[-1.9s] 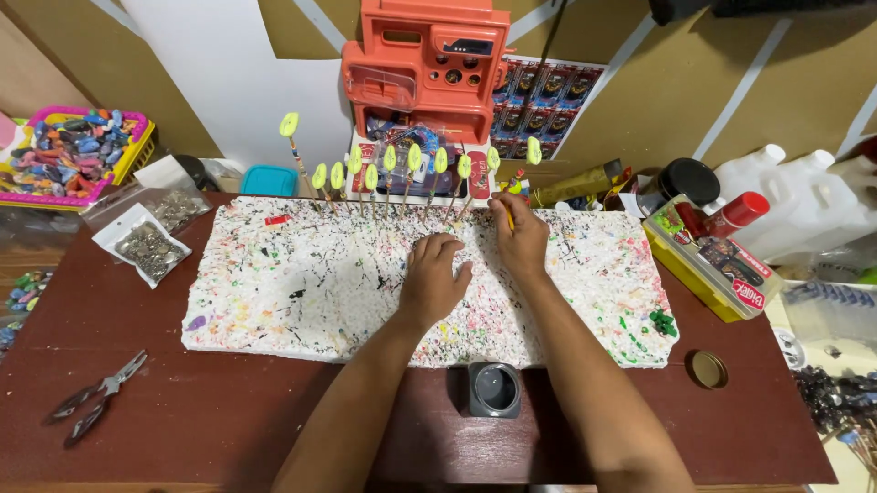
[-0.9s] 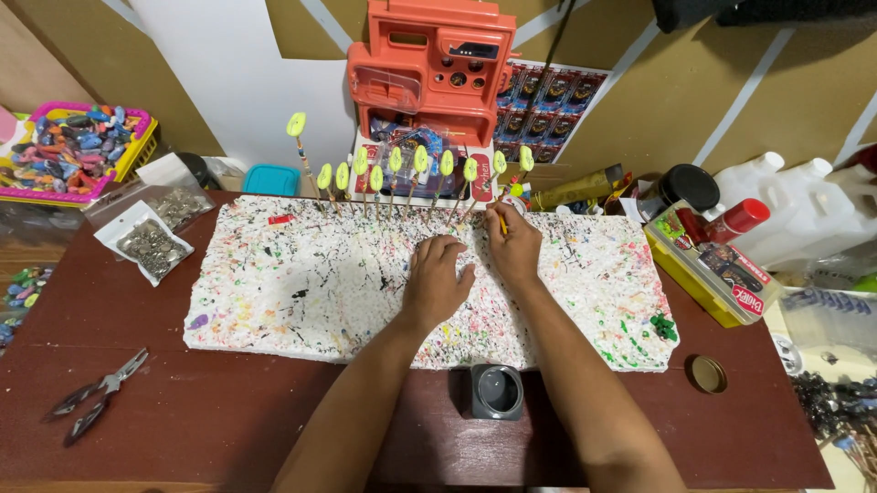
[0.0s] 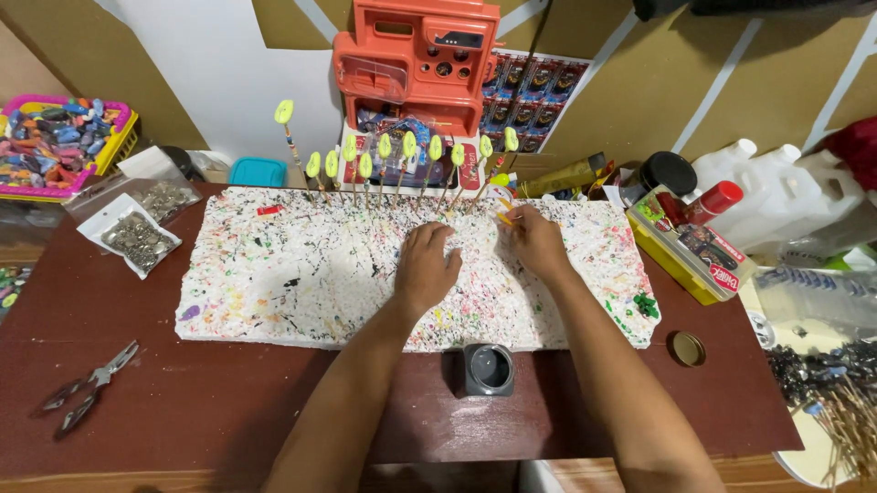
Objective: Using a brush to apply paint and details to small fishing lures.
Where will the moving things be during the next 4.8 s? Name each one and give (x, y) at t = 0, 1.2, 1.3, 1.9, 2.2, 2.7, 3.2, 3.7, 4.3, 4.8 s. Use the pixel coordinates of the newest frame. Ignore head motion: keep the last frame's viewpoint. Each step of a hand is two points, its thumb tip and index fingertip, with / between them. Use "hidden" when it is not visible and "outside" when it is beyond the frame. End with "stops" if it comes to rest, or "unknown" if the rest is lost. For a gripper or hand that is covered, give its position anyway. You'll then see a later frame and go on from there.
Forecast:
thin yellow paintbrush: (506, 219) outside outside outside outside outside (802, 415) (529, 359) (537, 354) (523, 357)
neon yellow lure on a skewer: hidden outside outside outside outside outside outside (589, 424) (446, 300) (466, 304)
left hand: (453, 253)/(450, 235) (720, 430)/(745, 400) outside/(842, 480) outside outside outside (632, 429)/(638, 384) (506, 371)/(506, 319) (417, 302)/(442, 283) (434, 300)/(456, 286)
right hand: (512, 232)/(509, 220) outside/(740, 490) outside outside outside outside (755, 419)/(754, 413) (501, 380)/(502, 378) (541, 356)/(524, 359) (529, 365)/(520, 359)

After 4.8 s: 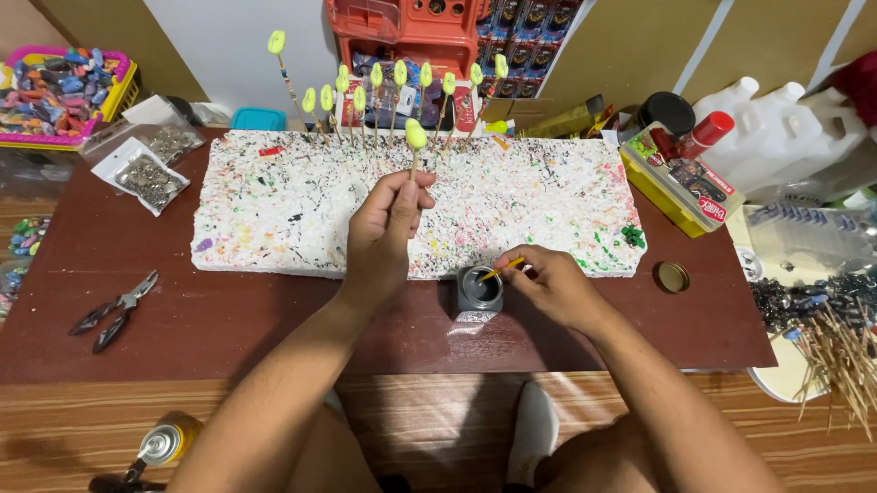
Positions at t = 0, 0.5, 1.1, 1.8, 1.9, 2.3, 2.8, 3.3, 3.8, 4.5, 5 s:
thin yellow paintbrush: (503, 267) (504, 270) (542, 253) (572, 274) (568, 280) (559, 288) (558, 291) (553, 292) (556, 292) stops
neon yellow lure on a skewer: (415, 134) (427, 144) (463, 191) (489, 289) (490, 297) (488, 303) (486, 308) (485, 305) (487, 311) stops
left hand: (407, 187)/(430, 179) (413, 189)/(437, 182) (435, 208)/(461, 207) (465, 262)/(477, 279) (467, 266)/(479, 283) (469, 273)/(482, 286) (468, 274)/(485, 286) stops
right hand: (508, 274)/(500, 270) (507, 280)/(499, 274) (542, 257)/(541, 249) (573, 275)/(545, 265) (557, 283)/(534, 277) (529, 287)/(523, 285) (527, 289)/(523, 288) (523, 291)/(518, 288) (526, 290)/(523, 290) stops

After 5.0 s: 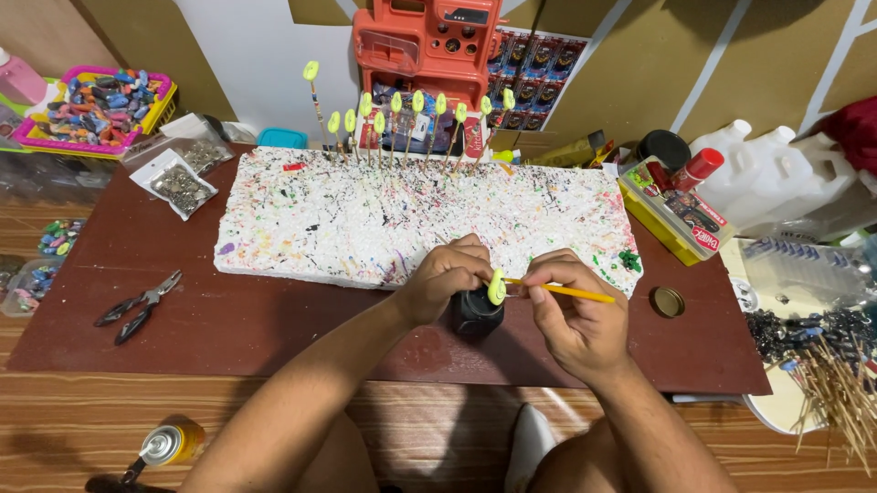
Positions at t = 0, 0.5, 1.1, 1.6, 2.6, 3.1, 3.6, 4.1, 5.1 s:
thin yellow paintbrush: (559, 289) (559, 281) (551, 306) (553, 305) (525, 279) (508, 289) (567, 256) (567, 271) (574, 267)
neon yellow lure on a skewer: (497, 288) (501, 293) (492, 283) (491, 282) (422, 153) (433, 153) (463, 188) (512, 244) (514, 243)
left hand: (477, 283)/(496, 294) (481, 288)/(500, 299) (477, 283)/(489, 301) (477, 284)/(486, 299) (416, 195)/(438, 187) (427, 199)/(444, 180) (465, 233)/(485, 219) (526, 285)/(537, 268) (522, 291)/(533, 274)
right hand: (532, 286)/(527, 284) (534, 277)/(529, 273) (521, 299)/(516, 297) (524, 297)/(520, 295) (524, 287)/(521, 283) (510, 298)/(504, 289) (567, 255)/(556, 250) (546, 264)/(546, 256) (556, 258)/(553, 254)

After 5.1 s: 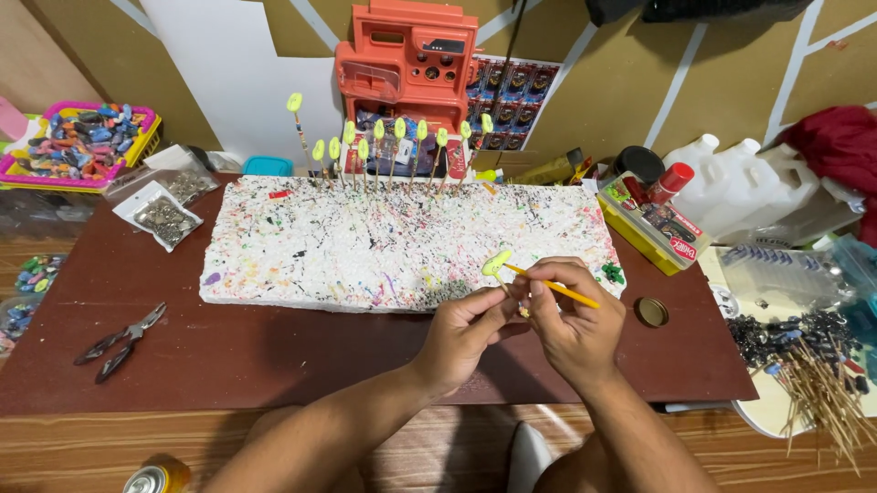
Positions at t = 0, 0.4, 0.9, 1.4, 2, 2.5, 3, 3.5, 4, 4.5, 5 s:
thin yellow paintbrush: (552, 285) (571, 273) (547, 295) (575, 284) (495, 305) (491, 308) (570, 279) (538, 290) (539, 290) (542, 286) (533, 290)
neon yellow lure on a skewer: (496, 263) (500, 265) (496, 265) (483, 239) (399, 182) (407, 184) (468, 248) (487, 268) stops
left hand: (506, 309)/(516, 292) (517, 308)/(526, 291) (519, 309)/(527, 296) (497, 283)/(512, 274) (402, 223)/(420, 207) (410, 230)/(427, 209) (489, 284)/(504, 269) (514, 305)/(524, 288) stops
right hand: (535, 277)/(532, 273) (556, 264)/(551, 261) (524, 289)/(524, 282) (568, 281)/(551, 274) (497, 315)/(491, 308) (489, 319)/(481, 311) (569, 277)/(554, 266) (517, 281)/(516, 277) (518, 280)/(517, 279) (517, 276)/(517, 273) (510, 281)/(509, 279)

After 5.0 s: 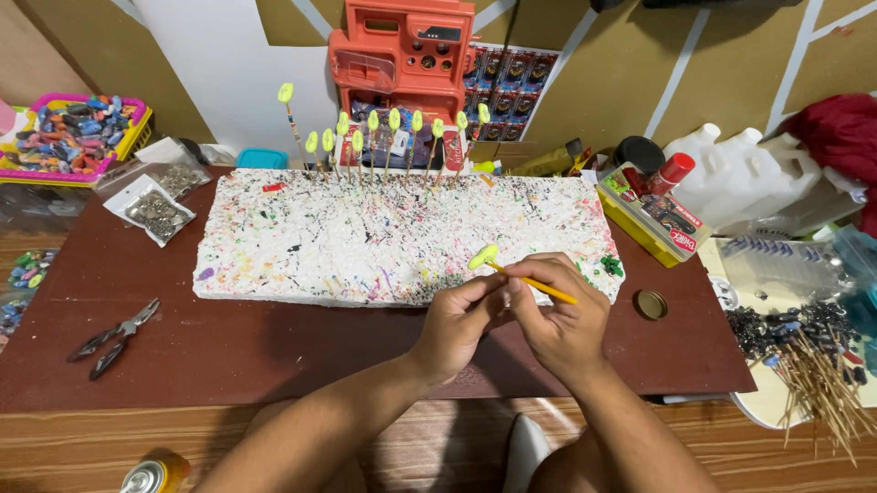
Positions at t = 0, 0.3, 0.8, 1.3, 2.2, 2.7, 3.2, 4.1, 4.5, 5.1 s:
thin yellow paintbrush: (534, 283) (532, 287) (541, 271) (512, 262) (517, 179) (505, 176) (498, 177) stops
neon yellow lure on a skewer: (482, 256) (483, 257) (451, 227) (458, 187) (555, 105) (532, 110) stops
left hand: (512, 295)/(519, 277) (513, 295)/(522, 283) (478, 257)/(483, 241) (473, 234)/(466, 214) (459, 227)/(456, 205) (456, 225)/(452, 206) stops
right hand: (511, 274)/(510, 272) (507, 276)/(507, 272) (528, 263)/(511, 257) (491, 257)/(489, 249) (506, 164)/(505, 160) (490, 164)/(490, 159) stops

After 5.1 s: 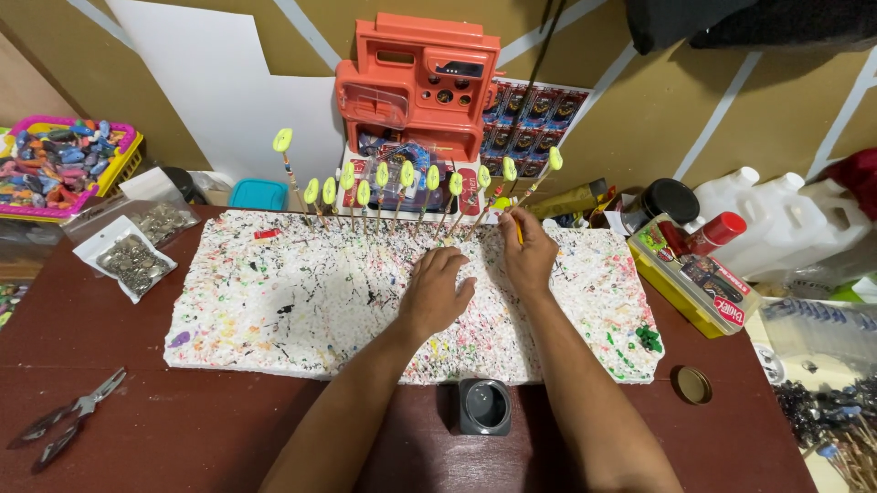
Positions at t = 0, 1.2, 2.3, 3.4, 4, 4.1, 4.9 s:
thin yellow paintbrush: (518, 230) (506, 234) (507, 250) (532, 302) (571, 364) (570, 364) (536, 325)
neon yellow lure on a skewer: (555, 159) (536, 170) stops
left hand: (470, 283)/(464, 262) (468, 283)/(465, 263) (468, 283)/(464, 261) (450, 313)/(444, 283) (464, 347)/(454, 312) (466, 351)/(456, 314) (452, 318)/(444, 284)
right hand: (504, 216)/(505, 212) (494, 224)/(493, 222) (506, 262)/(505, 252) (538, 307)/(532, 307) (557, 365)/(550, 348) (562, 366)/(554, 348) (521, 316)/(514, 322)

